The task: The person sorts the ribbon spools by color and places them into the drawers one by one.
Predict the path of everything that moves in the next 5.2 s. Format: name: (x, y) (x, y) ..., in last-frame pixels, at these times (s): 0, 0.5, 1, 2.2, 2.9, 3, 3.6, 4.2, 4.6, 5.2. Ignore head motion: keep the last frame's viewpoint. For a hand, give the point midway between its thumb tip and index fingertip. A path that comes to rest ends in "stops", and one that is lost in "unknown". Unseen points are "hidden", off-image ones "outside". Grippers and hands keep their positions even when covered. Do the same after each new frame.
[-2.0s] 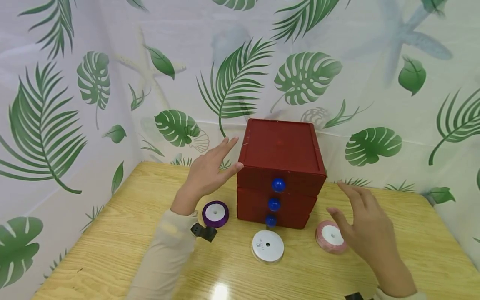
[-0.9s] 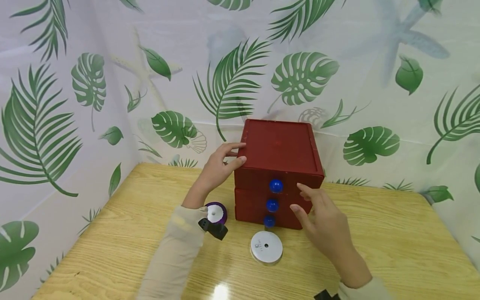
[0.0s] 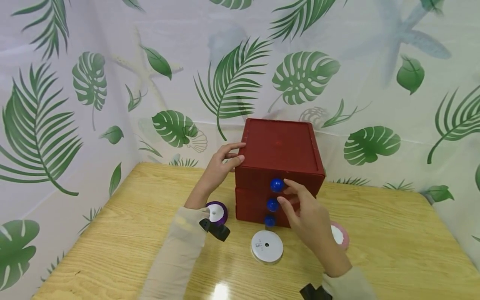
top red drawer with blue knob: (278, 181) (278, 181) (278, 180) (278, 190) (278, 200) (278, 201) (278, 209) (278, 213) stops
right hand: (285, 187) (283, 187) (282, 186) (282, 197) (281, 213) (281, 214) (281, 226) (281, 232) (286, 232) (333, 218)

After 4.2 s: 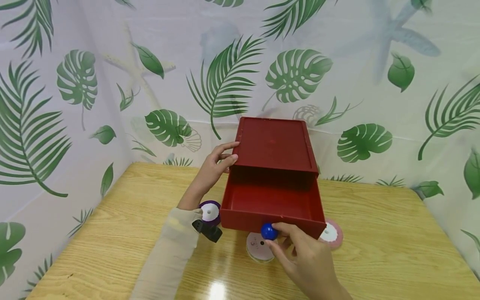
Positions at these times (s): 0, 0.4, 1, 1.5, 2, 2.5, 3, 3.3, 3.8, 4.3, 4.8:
pink ribbon spool: (329, 233) (329, 233) (329, 233) (329, 233) (329, 233) (329, 233) (329, 233) (329, 233) (328, 232) (330, 232) (338, 224)
right hand: (275, 230) (279, 230) (326, 215) (344, 209) (342, 204) (335, 210) (328, 221) (325, 224) (320, 225) (321, 223) (330, 217)

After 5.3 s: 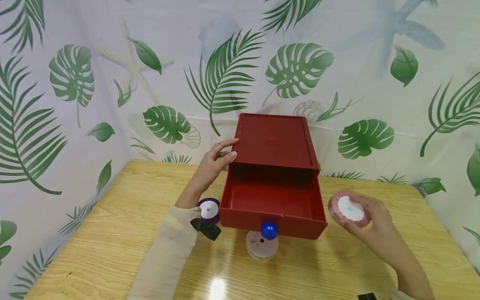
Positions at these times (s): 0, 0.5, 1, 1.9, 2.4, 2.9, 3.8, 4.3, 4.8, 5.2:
pink ribbon spool: (349, 209) (357, 201) (354, 188) (302, 186) (295, 189) (291, 204) stops
right hand: (342, 204) (350, 198) (346, 188) (301, 187) (294, 189) (297, 186) (297, 210) (287, 227) (278, 228) (273, 230)

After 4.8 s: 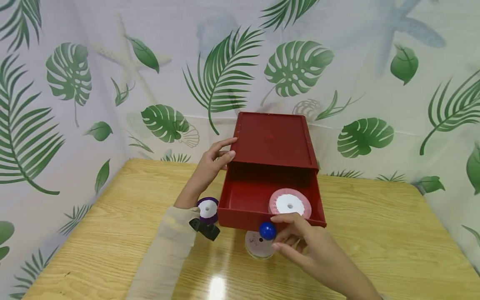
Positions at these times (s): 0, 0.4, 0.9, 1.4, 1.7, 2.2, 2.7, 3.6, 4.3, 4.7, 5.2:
top red drawer with blue knob: (271, 211) (270, 211) (272, 206) (272, 196) (272, 189) (272, 181) (272, 175) stops
right hand: (277, 228) (272, 230) (272, 221) (274, 207) (274, 198) (275, 186) (275, 179) (276, 195) (272, 198) (271, 198) (272, 206)

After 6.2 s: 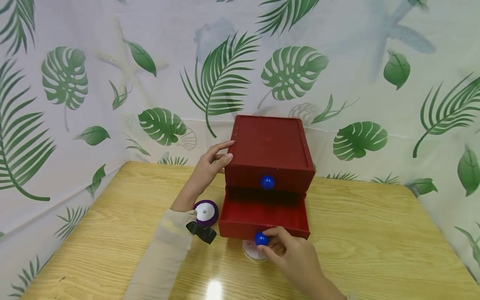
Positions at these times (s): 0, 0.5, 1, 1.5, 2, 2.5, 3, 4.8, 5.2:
white ribbon spool: (257, 247) (257, 247) (257, 247) (257, 247) (257, 247) (256, 260) (261, 266) (260, 298) (267, 287)
right hand: (267, 236) (269, 246) (271, 251) (273, 259) (266, 263) (258, 264) (263, 272) (259, 290) (265, 273)

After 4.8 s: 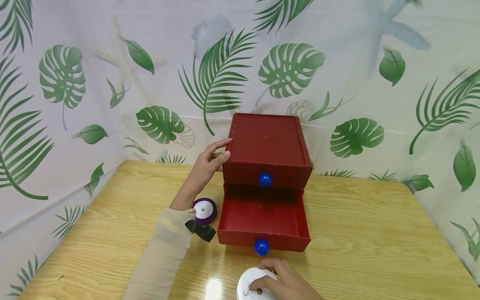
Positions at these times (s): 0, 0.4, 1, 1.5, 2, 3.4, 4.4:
white ribbon spool: (258, 289) (264, 278) (267, 239) (268, 217) (267, 209) (271, 222) (271, 222)
right hand: (258, 286) (263, 269) (267, 242) (267, 221) (266, 213) (274, 209) (273, 244)

